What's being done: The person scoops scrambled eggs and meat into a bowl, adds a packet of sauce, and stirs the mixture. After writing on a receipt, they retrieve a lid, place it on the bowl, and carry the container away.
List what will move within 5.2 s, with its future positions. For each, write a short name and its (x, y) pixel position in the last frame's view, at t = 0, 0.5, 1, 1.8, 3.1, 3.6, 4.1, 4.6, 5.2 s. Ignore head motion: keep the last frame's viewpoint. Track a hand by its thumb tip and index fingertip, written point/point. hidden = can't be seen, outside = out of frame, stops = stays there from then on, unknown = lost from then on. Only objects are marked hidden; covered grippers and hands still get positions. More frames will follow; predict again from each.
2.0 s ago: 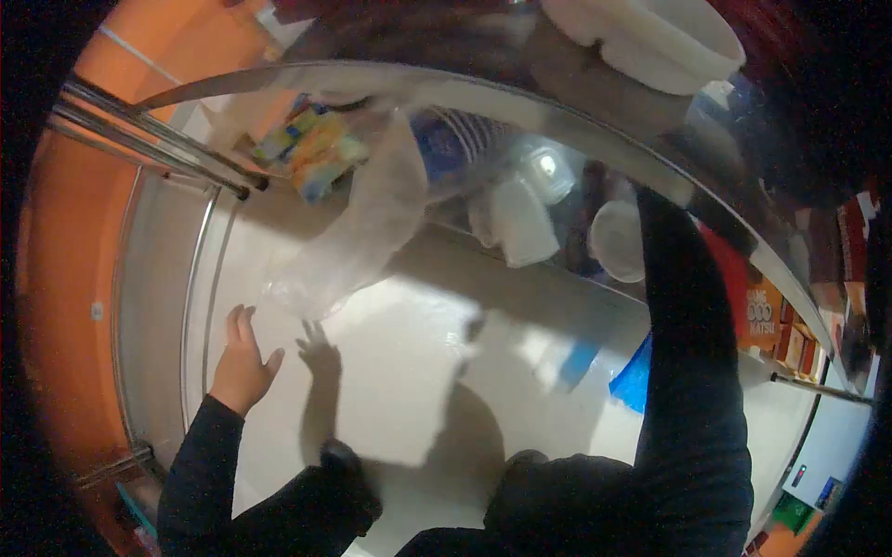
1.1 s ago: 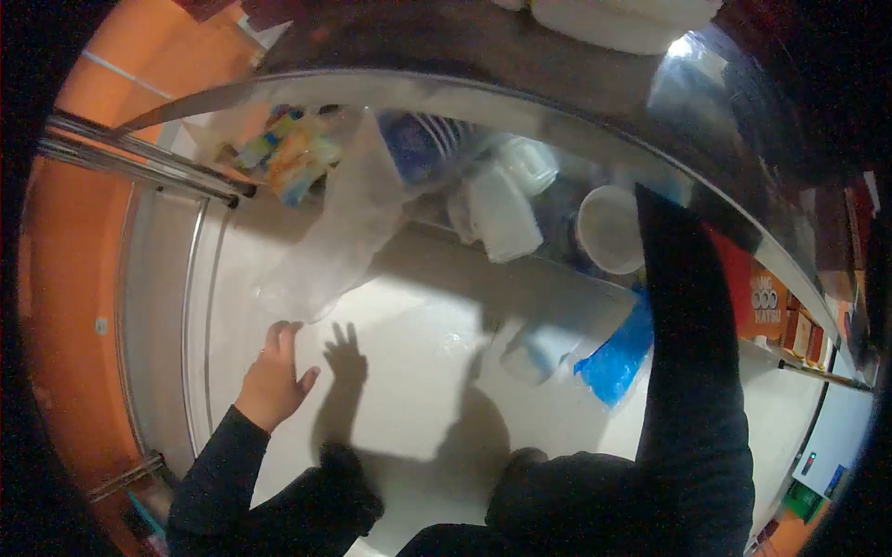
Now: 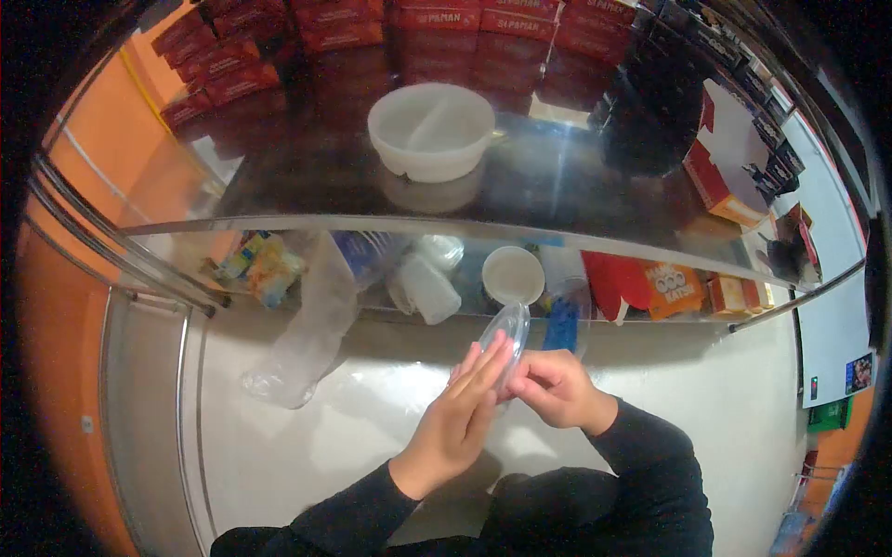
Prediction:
left hand: (494, 395)/(507, 345) (478, 371)/(469, 364) unknown
right hand: (508, 386)/(506, 392) (485, 380)/(481, 379) unknown

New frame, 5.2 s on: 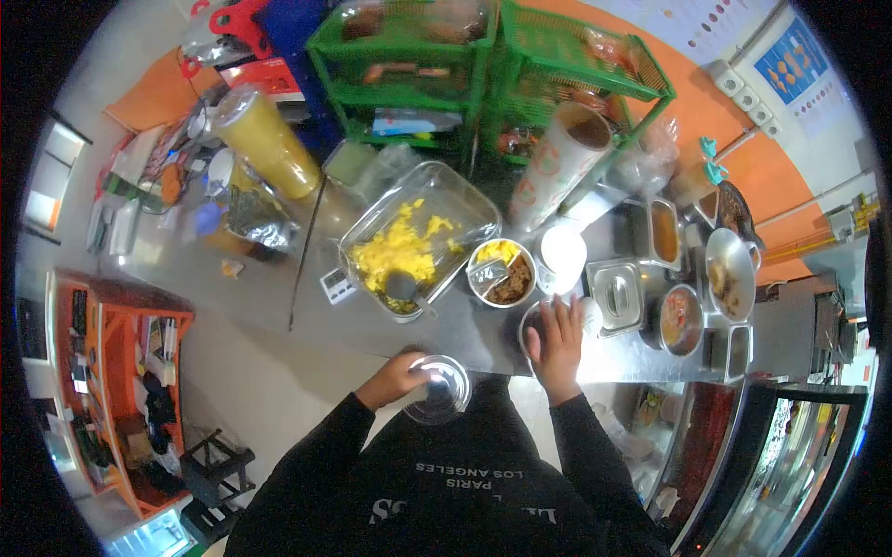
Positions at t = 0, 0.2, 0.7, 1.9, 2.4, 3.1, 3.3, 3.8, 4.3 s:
clear round plastic lid: (436, 389) (447, 365) (519, 357) (482, 249) (492, 267) (472, 301) stops
white paper bowl of eggs and meat: (500, 273) (500, 273) (500, 273) (500, 273) (495, 275) (475, 304) stops
left hand: (438, 370)/(439, 364) (438, 356)/(440, 344) (496, 350)/(496, 331) (471, 304)/(479, 308) (478, 296)/(474, 292) (454, 327)/(453, 318) (452, 327)/(454, 319) (457, 321)/(450, 322) (456, 310)/(460, 317)
right hand: (520, 338)/(536, 308) (446, 396)/(457, 332) (536, 384)/(537, 312) (455, 281)/(448, 222) (479, 297)/(471, 251) (461, 328)/(464, 271) (462, 332)/(462, 271) (465, 333)/(460, 275) (463, 331)/(457, 276)

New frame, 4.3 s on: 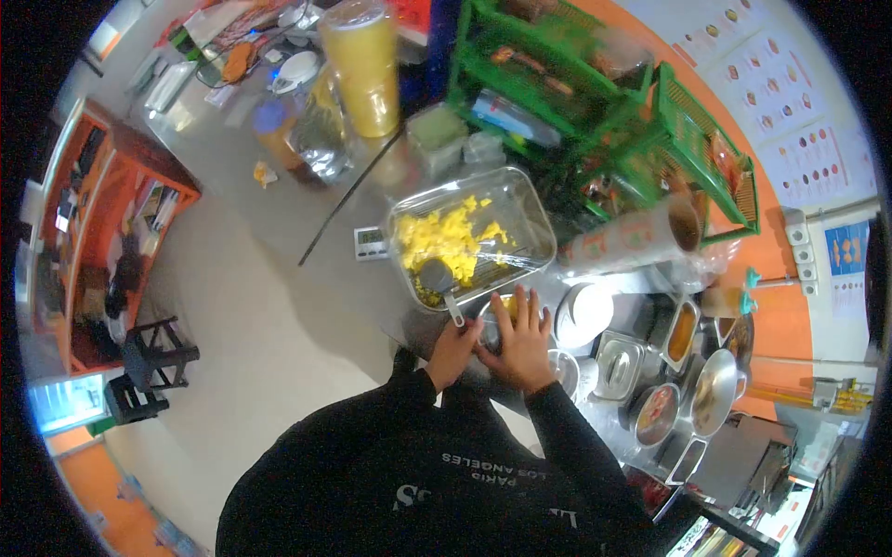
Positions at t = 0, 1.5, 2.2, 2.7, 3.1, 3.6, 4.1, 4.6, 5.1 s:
clear round plastic lid: (502, 322) (519, 352) (594, 392) (597, 402) (571, 394) (573, 391) (225, 272) (197, 133) (193, 117)
white paper bowl of meat: (562, 373) (562, 373) (562, 373) (562, 373) (552, 397) (564, 391) (248, 282) (205, 147) (188, 132)
white paper bowl of eggs and meat: (499, 324) (518, 353) (592, 394) (594, 403) (570, 395) (572, 392) (227, 274) (197, 135) (192, 120)
white paper receipt: (587, 375) (587, 375) (596, 375) (627, 396) (571, 398) (572, 388) (232, 278) (198, 137) (196, 111)
left hand: (479, 324)/(478, 330) (502, 377)/(498, 330) (564, 414)/(605, 358) (571, 431)/(600, 377) (562, 401)/(540, 366) (562, 411)/(544, 355) (225, 282)/(235, 262) (195, 134)/(214, 135) (148, 198)/(161, 194)
right hand: (479, 347)/(499, 295) (561, 407)/(602, 386) (597, 381)/(612, 365) (629, 397)/(632, 380) (581, 394)/(592, 366) (580, 392)/(575, 369) (244, 279)/(257, 263) (211, 134)/(215, 140) (191, 116)/(218, 99)

